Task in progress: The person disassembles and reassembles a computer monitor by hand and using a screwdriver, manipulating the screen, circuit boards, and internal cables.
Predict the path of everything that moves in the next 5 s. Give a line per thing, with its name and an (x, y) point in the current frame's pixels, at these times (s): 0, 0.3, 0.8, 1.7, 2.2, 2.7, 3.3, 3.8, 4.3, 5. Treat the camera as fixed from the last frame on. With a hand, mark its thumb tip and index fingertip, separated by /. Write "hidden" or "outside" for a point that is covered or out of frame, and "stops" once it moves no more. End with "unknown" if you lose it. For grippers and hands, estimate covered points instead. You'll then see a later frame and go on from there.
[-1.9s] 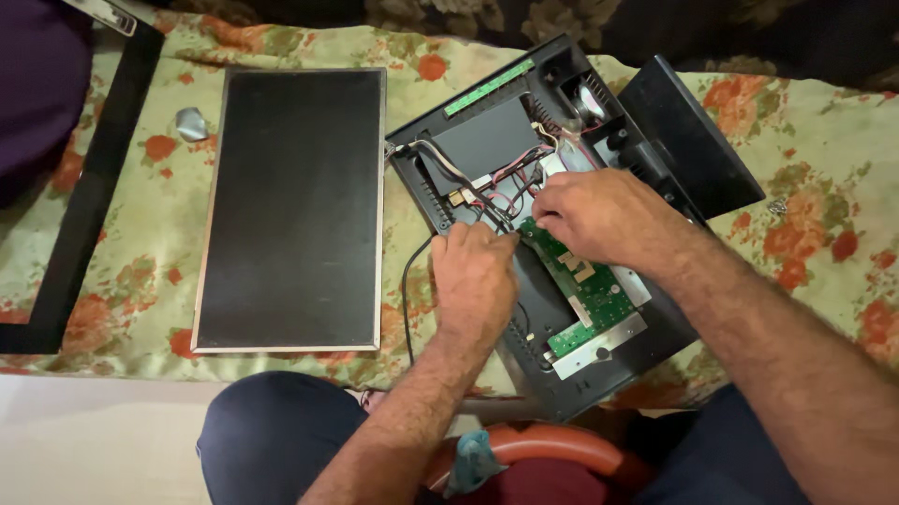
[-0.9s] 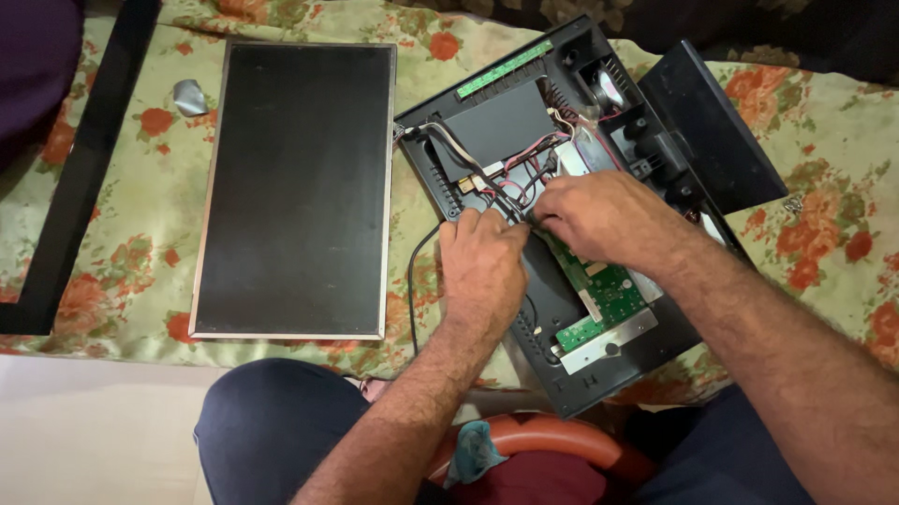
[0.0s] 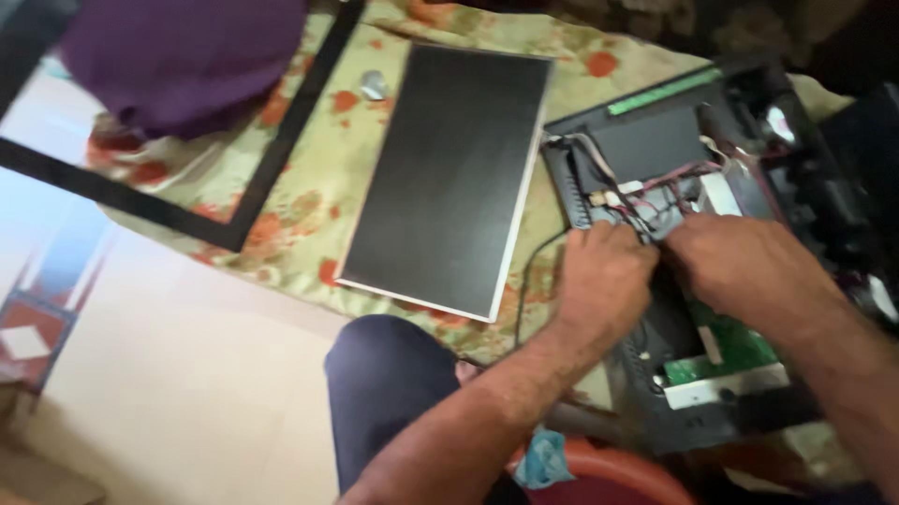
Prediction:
screwdriver with stars-and-stripes handle: hidden hidden (830, 220) (821, 252) (804, 248) (801, 249) (776, 230) (762, 227) (781, 229) (805, 236)
left hand: (640, 269)/(647, 264) (642, 266)/(649, 262) (645, 272)/(660, 261) (649, 272)/(668, 260) (645, 274)/(666, 261) (645, 278)/(669, 261) (656, 280)/(661, 272) (647, 272)/(663, 264) (669, 274)/(678, 256) (684, 261)/(693, 247)
right hand: (689, 263)/(682, 256) (692, 262)/(679, 252) (808, 251)/(823, 191) (801, 279)/(858, 259) (782, 273)/(849, 252) (765, 275)/(838, 244) (702, 276)/(781, 206) (749, 262)/(781, 225) (749, 260)/(798, 216) (827, 243)/(861, 221)

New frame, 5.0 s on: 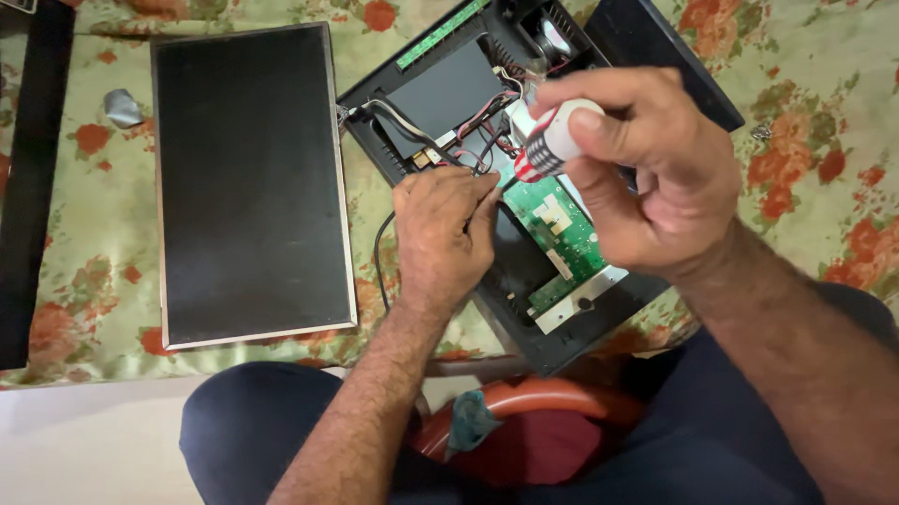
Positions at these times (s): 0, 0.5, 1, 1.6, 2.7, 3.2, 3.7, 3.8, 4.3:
screwdriver with stars-and-stripes handle: (541, 153) (532, 151) (524, 153) (532, 163) outside hidden hidden hidden hidden
silver-edged LCD panel: (253, 184) (253, 184) (253, 184) (253, 184) (253, 184) (226, 186) (229, 177) (234, 175) (259, 181)
left hand: (493, 196)/(493, 181) (492, 194)/(491, 181) (491, 195)/(490, 183) (481, 192)/(481, 179) (240, 164)/(225, 150) (150, 215)/(88, 224) (191, 196)/(141, 218) (194, 192)/(151, 218) (188, 188)/(203, 182)
right hand: (564, 153)/(574, 124) (547, 157)/(565, 113) (547, 152)/(567, 104) (562, 150)/(572, 115) outside unknown

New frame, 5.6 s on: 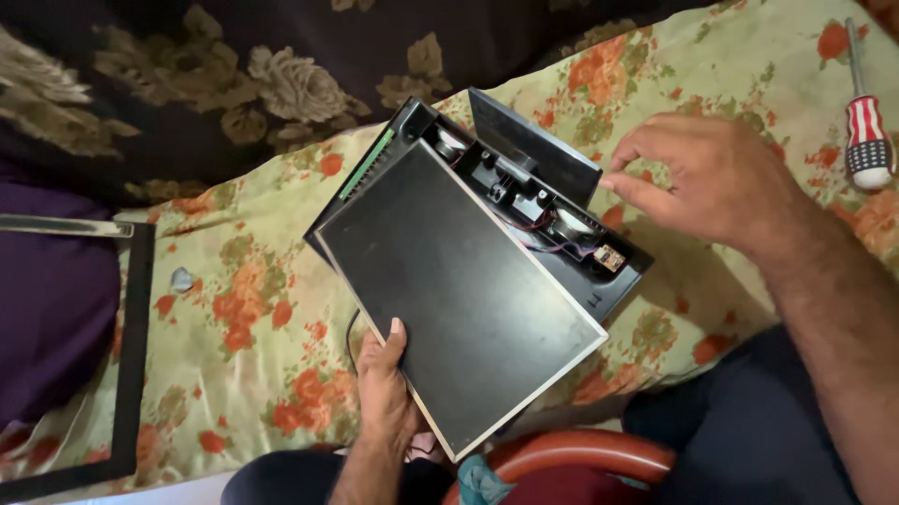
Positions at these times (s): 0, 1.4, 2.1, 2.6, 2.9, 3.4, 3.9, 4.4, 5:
silver-edged LCD panel: (455, 296) (444, 299) (455, 281) (459, 277) (459, 277) (428, 291) (460, 300) (463, 294) (474, 288)
thin purple and red wires: (548, 247) (548, 247) (548, 247) (573, 248) (572, 248) (552, 244) (533, 210) (534, 218) (529, 226)
left hand: (398, 323)/(403, 304) (410, 334)/(407, 315) (423, 317)/(420, 297) (433, 323)/(423, 304) (434, 325)/(426, 303) (401, 343)/(397, 317) (421, 343)/(412, 313) (426, 339)/(418, 311) (436, 338)/(427, 311)
right hand: (612, 187)/(621, 170) (590, 229)/(599, 207) (589, 234)/(597, 209) (582, 249)/(569, 231) (585, 256)/(561, 234) (576, 259)/(582, 250) (564, 229)/(559, 218) (560, 243)/(550, 234) (552, 241)/(544, 233)

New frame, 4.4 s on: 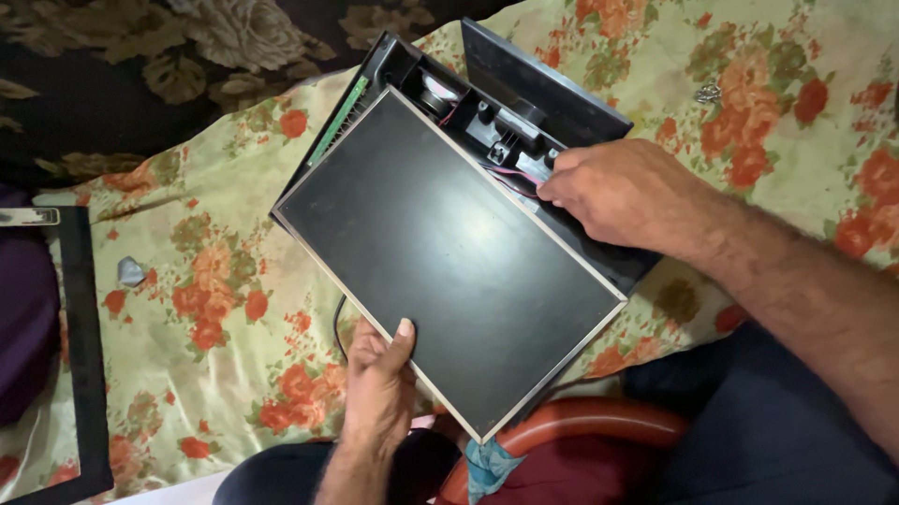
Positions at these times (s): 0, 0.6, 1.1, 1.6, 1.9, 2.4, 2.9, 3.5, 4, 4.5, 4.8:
silver-edged LCD panel: (447, 261) (450, 259) (428, 260) (429, 262) (424, 260) (436, 243) (428, 247) (403, 251) (414, 248) (404, 245) (410, 251)
thin purple and red wires: (525, 177) (518, 188) (516, 188) (506, 192) (506, 192) hidden hidden hidden hidden hidden hidden
left hand: (410, 322)/(398, 289) (421, 321)/(408, 288) (406, 324)/(389, 289) (411, 315)/(399, 283) (405, 317)/(406, 296) (414, 314)/(418, 322) (402, 320)/(391, 341) (341, 301)/(320, 299) (341, 271)/(295, 255) (308, 255)/(290, 243) (317, 257)/(291, 246)
right hand: (556, 204)/(543, 193) (546, 203)/(536, 193) (543, 195)/(546, 176) (553, 292)/(525, 217) (581, 312)/(526, 212) (567, 261)/(553, 172) (549, 273)/(535, 190) (543, 280)/(513, 195) (552, 273)/(524, 191) (547, 275)/(517, 193) (542, 285)/(515, 200)

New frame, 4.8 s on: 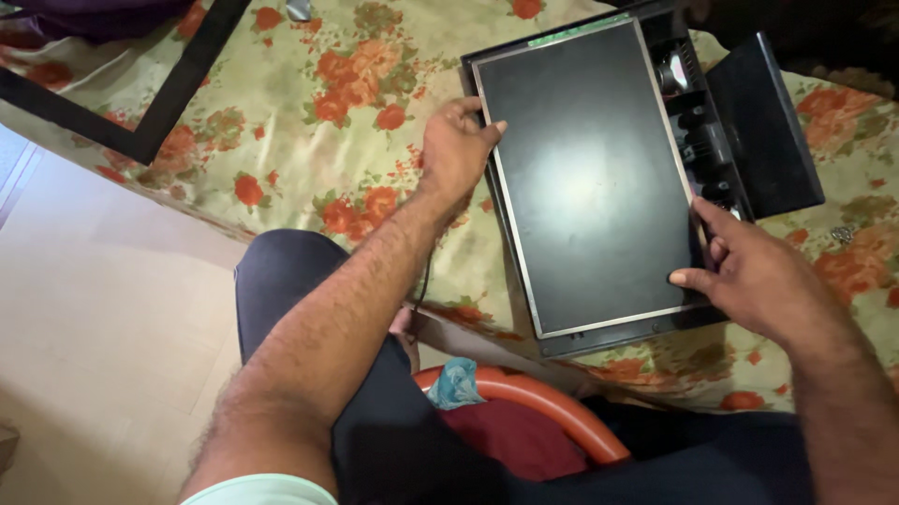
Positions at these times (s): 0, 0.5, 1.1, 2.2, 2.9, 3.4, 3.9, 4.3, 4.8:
silver-edged LCD panel: (590, 178) (589, 175) (585, 174) (612, 180) (609, 189) stops
black power cord: (426, 281) (426, 281) (426, 281) (426, 281) (426, 281) (426, 281) (426, 281) (426, 281) (428, 177)
left hand: (504, 127)/(484, 103) (502, 133)/(485, 106) (494, 139)/(479, 111) (500, 131)/(485, 110) (500, 139)/(490, 118) (503, 131)/(488, 109) (468, 118)/(462, 111) (424, 238)/(391, 246) (389, 216)/(390, 230)
right hand: (672, 279)/(699, 203) (685, 271)/(721, 195) (695, 264)/(725, 204) (690, 245)/(720, 180) (664, 229)/(695, 177) (665, 240)/(688, 183) (692, 243)/(722, 185) (885, 210)/outside (864, 222)/outside

